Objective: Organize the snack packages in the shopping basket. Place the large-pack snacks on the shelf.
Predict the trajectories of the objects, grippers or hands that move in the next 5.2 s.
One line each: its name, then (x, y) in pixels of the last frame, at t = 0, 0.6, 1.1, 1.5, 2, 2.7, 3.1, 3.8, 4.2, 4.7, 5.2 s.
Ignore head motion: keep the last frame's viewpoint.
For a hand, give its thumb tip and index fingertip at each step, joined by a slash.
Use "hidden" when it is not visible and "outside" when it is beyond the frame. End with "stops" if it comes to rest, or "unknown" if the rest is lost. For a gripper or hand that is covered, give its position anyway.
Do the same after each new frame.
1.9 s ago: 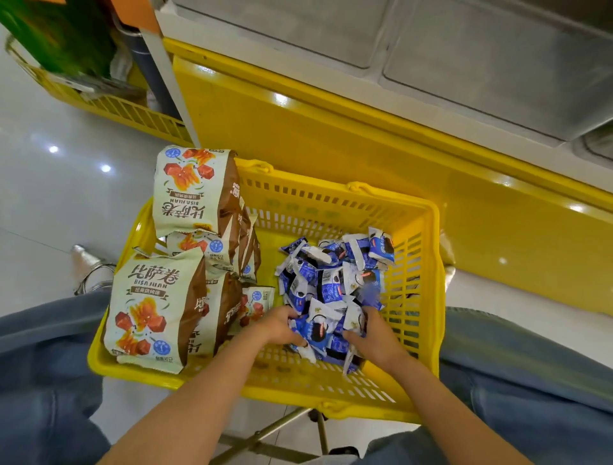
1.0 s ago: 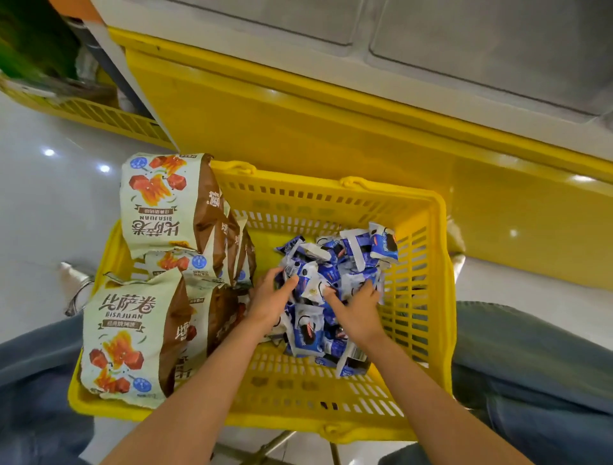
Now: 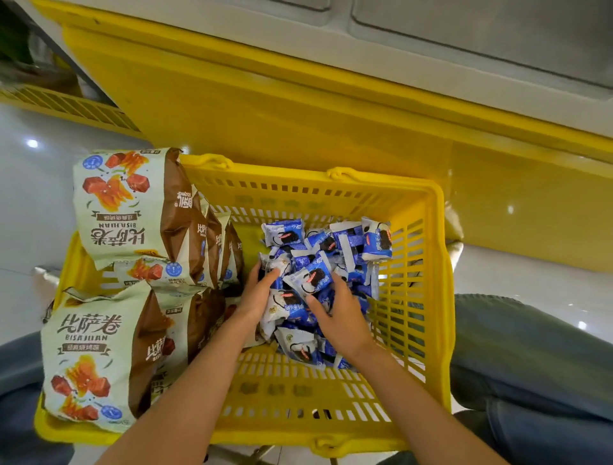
pile of small blue snack packets: (318, 286) (324, 282) (324, 295) (329, 292) (332, 295) (327, 295) (309, 345) stops
cream and brown snack bag: (101, 357) (101, 357) (101, 357) (101, 357) (101, 357) (101, 357) (101, 357) (96, 369) outside outside outside
cream and brown snack bag: (187, 328) (187, 328) (187, 328) (187, 328) (187, 328) (187, 328) (187, 328) (187, 328) (187, 328) (168, 337) (232, 289)
left hand: (279, 267)/(265, 255) (359, 283)/(355, 254) (278, 237)/(256, 225) (300, 229)/(293, 234) (318, 240)/(317, 218) (291, 278)/(272, 268) (228, 304)/(245, 275) (35, 364)/outside outside outside outside
right hand: (305, 294)/(332, 270) (359, 274)/(380, 256) (347, 246)/(362, 218) (347, 243)/(358, 218) (354, 237)/(361, 212) (342, 263)/(346, 236) (279, 283)/(277, 255) (88, 370)/(124, 335) (141, 312)/(190, 278) (107, 382)/(143, 342) (163, 381)/(250, 266)

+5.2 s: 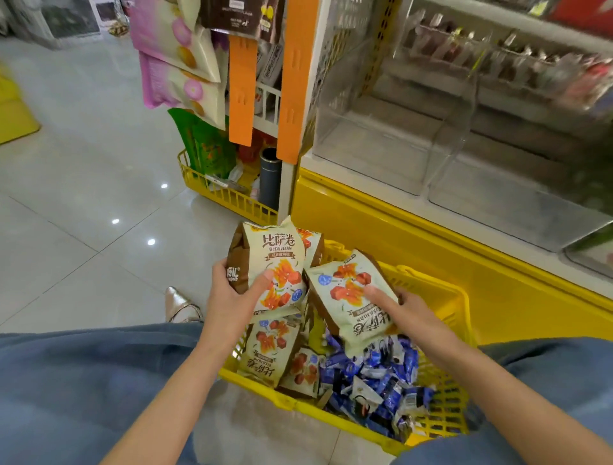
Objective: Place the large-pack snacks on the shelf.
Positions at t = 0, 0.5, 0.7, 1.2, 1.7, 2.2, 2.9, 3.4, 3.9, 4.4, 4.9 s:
cream and brown snack bag: (270, 268) (369, 271) (385, 303) (390, 287) (392, 203) (408, 136) (413, 126) (418, 133) (474, 180) (577, 162) (533, 151)
cream and brown snack bag: (352, 300) (414, 326) (437, 337) (433, 305) (456, 235) (546, 128) (490, 129) stops
left hand: (269, 270)/(244, 257) (380, 268)/(346, 251) (430, 305)/(380, 275) (424, 306)/(384, 271) (414, 210)/(407, 206) (413, 138)/(397, 128) (412, 117)/(391, 116) (418, 119)/(397, 118) (480, 166)/(474, 139) (508, 171)/(512, 165) (497, 171)/(491, 183)
right hand: (366, 290)/(370, 285) (429, 304)/(425, 260) (430, 302)/(429, 247) (456, 208)/(468, 209) (473, 222)/(455, 223) (560, 110)/(551, 124) (483, 127)/(495, 129) (491, 115)/(515, 107) (509, 168)/(495, 140) (577, 158)/outside (529, 150)/(550, 117)

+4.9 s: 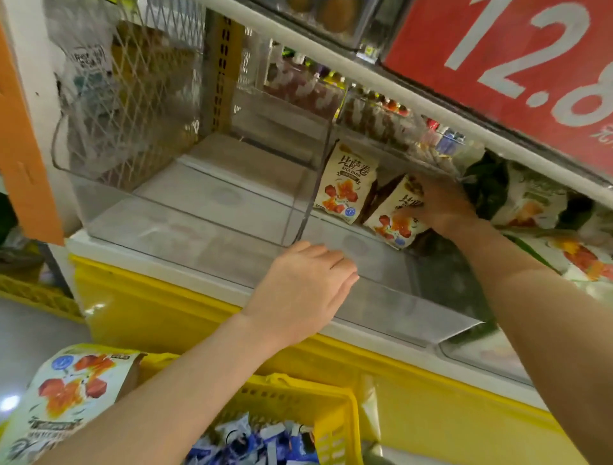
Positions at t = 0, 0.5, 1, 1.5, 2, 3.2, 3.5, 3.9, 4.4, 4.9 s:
cream and brown snack bag: (69, 403) (69, 403) (69, 403) (69, 403) (59, 421) outside outside outside outside (62, 280)
cream and brown snack bag: outside outside outside outside outside outside outside (79, 458) (120, 456) (434, 228)
left hand: (355, 270)/(352, 279) (356, 269)/(353, 282) (360, 274)/(358, 263) (31, 430)/(51, 399) outside outside outside outside outside (130, 278)/(120, 213)
right hand: (393, 214)/(408, 177) (407, 185)/(411, 162) (384, 270)/(382, 248) (202, 439)/(213, 392) (81, 417)/(116, 415) outside (83, 443)/(118, 420) (63, 450)/(101, 447) (95, 453)/(160, 410) (438, 239)/(466, 222)

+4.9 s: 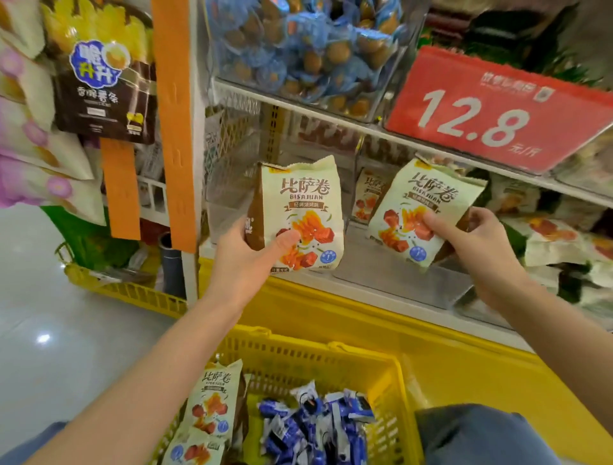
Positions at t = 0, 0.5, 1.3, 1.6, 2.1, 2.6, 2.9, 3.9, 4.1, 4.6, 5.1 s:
cream and brown snack bag: (299, 216) (306, 201) (330, 217) (375, 263) (453, 223) (422, 226) stops
cream and brown snack bag: (424, 211) (387, 205) (380, 206) (375, 211) stops
left hand: (297, 227)/(280, 209) (308, 207)/(292, 200) (331, 219)/(317, 212) (372, 279)/(363, 248) (428, 230)/(399, 191) (391, 245)/(382, 255) (389, 248)/(382, 257) (364, 275)/(369, 266) (263, 325)/(266, 320) (155, 422)/(153, 426) (153, 417)/(149, 425)
right hand: (422, 213)/(444, 206) (381, 201)/(391, 201) (386, 187)/(395, 174) (388, 261)/(375, 216) (469, 225)/(474, 198) (425, 222)/(437, 206) (424, 210)/(428, 187) (395, 301)/(398, 280) (329, 340)/(329, 329) (214, 442)/(219, 440) (189, 454)/(211, 430)

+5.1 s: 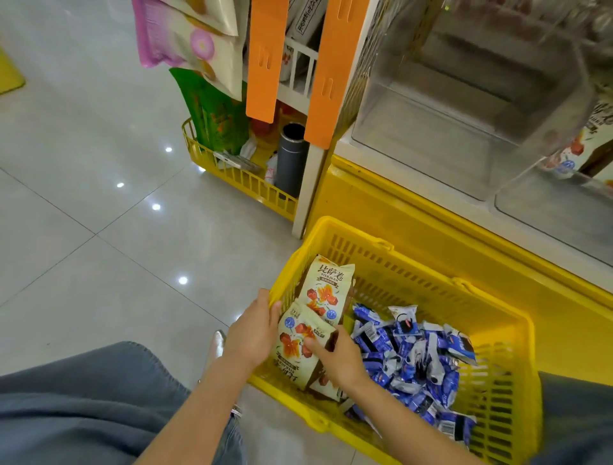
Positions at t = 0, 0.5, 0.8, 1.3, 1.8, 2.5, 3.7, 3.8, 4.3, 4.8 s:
cream and brown snack bag: (302, 343) (343, 349) (333, 298) (308, 301) (272, 266) (300, 266) (604, 185) (606, 175) (612, 146) (610, 239)
cream and brown snack bag: (326, 290) (326, 290) (327, 290) (328, 291) (330, 291) (351, 279) outside (607, 123) (583, 144) (610, 138)
left hand: (280, 298)/(275, 303) (341, 356)/(333, 307) (328, 304)/(316, 281) (309, 289)/(295, 255) (279, 265)/(258, 249) (299, 261)/(276, 247) (559, 173)/(517, 146) (557, 166)/(522, 141) (578, 143)/(540, 118) (588, 227)/(562, 174)
right hand: (305, 335)/(320, 321) (332, 335)/(341, 286) (355, 297)/(357, 290) (315, 281)/(325, 262) (335, 293)/(351, 290) (347, 279)/(352, 281) outside (610, 131)/outside (587, 144)/outside (589, 195)/(575, 158)

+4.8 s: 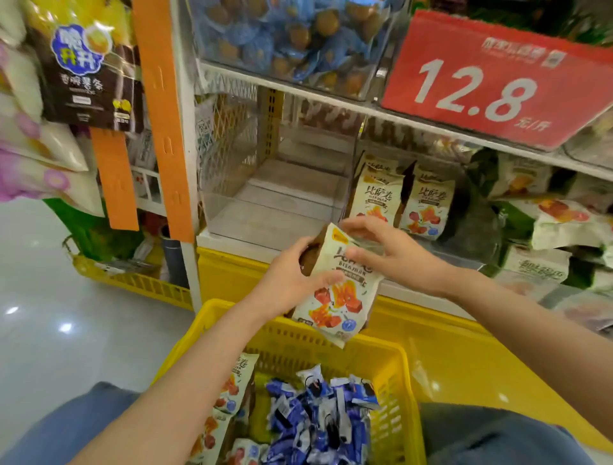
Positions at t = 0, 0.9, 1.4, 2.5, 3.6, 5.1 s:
cream and brown snack bag: (337, 283) (470, 213) (425, 217) (430, 219) hidden hidden
cream and brown snack bag: (236, 383) hidden hidden hidden (228, 378) (155, 365)
left hand: (348, 272)/(328, 238) (398, 237)/(393, 231) (390, 238)/(388, 239) (326, 284)/(327, 267) (165, 384)/(159, 395) (148, 356)/(146, 355)
right hand: (341, 250)/(335, 225) (469, 213)/(489, 185) (422, 209)/(423, 188) (383, 298)/(378, 284) (225, 373)/(244, 371) (202, 424)/(224, 404)

